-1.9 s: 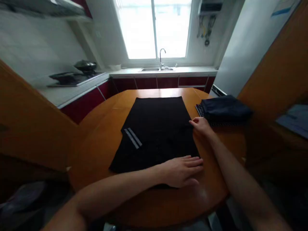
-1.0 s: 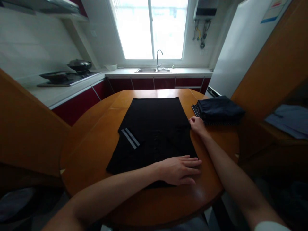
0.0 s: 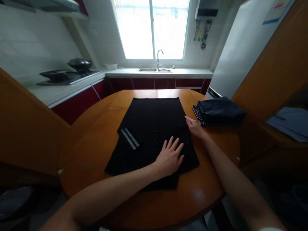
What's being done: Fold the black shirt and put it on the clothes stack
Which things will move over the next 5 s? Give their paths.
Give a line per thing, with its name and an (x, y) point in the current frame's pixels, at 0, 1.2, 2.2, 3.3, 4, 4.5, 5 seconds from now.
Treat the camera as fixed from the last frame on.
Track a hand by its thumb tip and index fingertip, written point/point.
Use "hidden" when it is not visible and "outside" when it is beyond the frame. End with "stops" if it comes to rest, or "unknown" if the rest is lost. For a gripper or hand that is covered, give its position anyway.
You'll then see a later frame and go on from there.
left hand: (184, 156)/(184, 144) (185, 156)/(181, 142) (181, 155)/(178, 142) (180, 155)/(178, 141) (180, 155)/(178, 141) (171, 137)/(172, 135) (137, 132)/(135, 126)
right hand: (186, 119)/(184, 116) (180, 126)/(183, 120) (195, 159)/(187, 155) (186, 133)/(184, 126) (186, 130)/(184, 125) (191, 126)/(188, 120) (170, 132)/(175, 124)

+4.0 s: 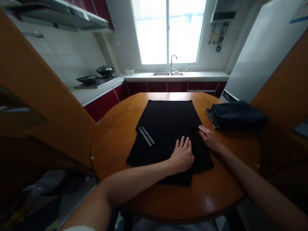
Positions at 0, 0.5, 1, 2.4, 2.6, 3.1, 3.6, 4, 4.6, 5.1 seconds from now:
left hand: (193, 155)/(191, 141) (185, 136)/(186, 134) (152, 130)/(150, 124) (154, 130)/(152, 125) (155, 131)/(155, 125) (164, 172)/(172, 155) (152, 190)/(161, 164) (151, 171)/(158, 163) (153, 152)/(156, 145) (169, 171)/(173, 152)
right hand: (199, 132)/(197, 127) (204, 127)/(202, 122) (183, 132)/(187, 125) (183, 134)/(185, 127) (183, 135)/(183, 128) (181, 187)/(173, 161) (184, 193)/(176, 165) (188, 171)/(180, 165) (185, 150)/(183, 143) (173, 169)/(170, 151)

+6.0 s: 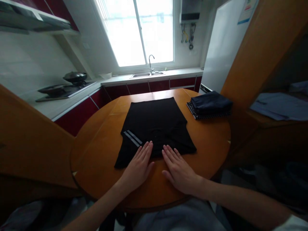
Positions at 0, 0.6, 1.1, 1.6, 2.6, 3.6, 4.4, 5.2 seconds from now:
black polo shirt: (154, 127) (154, 127) (155, 128) (155, 134) (156, 134) (155, 134) (156, 140) (155, 126)
left hand: (153, 162)/(154, 145) (158, 158)/(160, 145) (142, 157)/(156, 147) (145, 171)/(157, 158) (152, 171)/(155, 156) (125, 178)/(137, 172) (118, 188)/(129, 180) (133, 127)/(132, 131)
right hand: (165, 171)/(161, 152) (165, 156)/(159, 147) (173, 151)/(160, 147) (178, 163)/(164, 157) (177, 160)/(165, 151) (195, 156)/(186, 156) (202, 160)/(192, 158) (173, 119)/(176, 122)

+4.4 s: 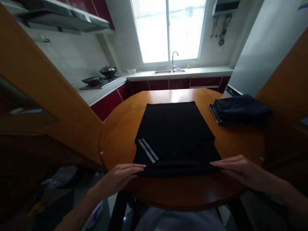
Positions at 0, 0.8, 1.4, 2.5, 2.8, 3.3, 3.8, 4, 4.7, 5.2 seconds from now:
black polo shirt: (174, 137) (172, 123) stops
left hand: (134, 174)/(144, 170) (151, 121)/(150, 124) (150, 120)/(149, 122) (149, 119)/(149, 120) (149, 118)/(148, 119) (160, 119)/(161, 115) (170, 127)/(172, 120) unknown
right hand: (223, 170)/(211, 165) (192, 119)/(195, 123) (193, 117)/(195, 119) (195, 118)/(195, 118) (196, 115)/(195, 116) (188, 115)/(188, 112) (192, 119)/(194, 115) (200, 114)/(201, 118) (200, 115)/(200, 117) (197, 116)/(196, 117)

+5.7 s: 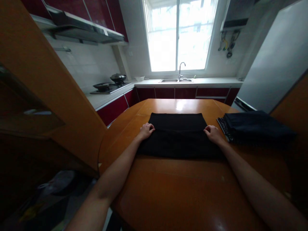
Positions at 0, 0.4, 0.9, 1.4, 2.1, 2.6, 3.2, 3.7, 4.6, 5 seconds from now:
black polo shirt: (179, 135) (178, 135) (178, 135) (178, 135) (179, 137) (177, 159) (177, 146) (176, 146) stops
left hand: (154, 128)/(153, 128) (179, 143)/(179, 133) (154, 136)/(154, 130) (147, 162)/(152, 149) (142, 153)/(151, 149) (126, 176)/(134, 173) (151, 131)/(149, 133) (148, 130)/(148, 132) (177, 143)/(179, 135) (155, 133)/(155, 127)
right hand: (205, 130)/(205, 130) (180, 140)/(178, 131) (201, 134)/(201, 128) (205, 160)/(199, 147) (219, 157)/(207, 152) (245, 181)/(233, 176) (203, 129)/(202, 130) (201, 126)/(201, 127) (176, 141)/(173, 132) (194, 131)/(193, 126)

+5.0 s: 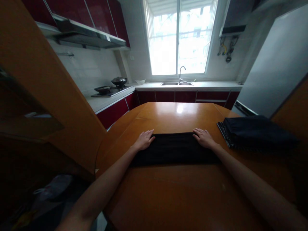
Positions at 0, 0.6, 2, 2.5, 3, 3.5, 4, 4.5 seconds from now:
left hand: (154, 137)/(154, 131) (149, 137)/(147, 136) (165, 140)/(168, 134) (175, 146)/(174, 137) (153, 146)/(149, 139) (182, 149)/(182, 139) stops
right hand: (193, 135)/(193, 131) (198, 135)/(200, 136) (193, 138)/(189, 134) (187, 142)/(188, 135) (196, 141)/(199, 134) (184, 147)/(184, 137) (186, 146)/(189, 136) (190, 141)/(195, 135)

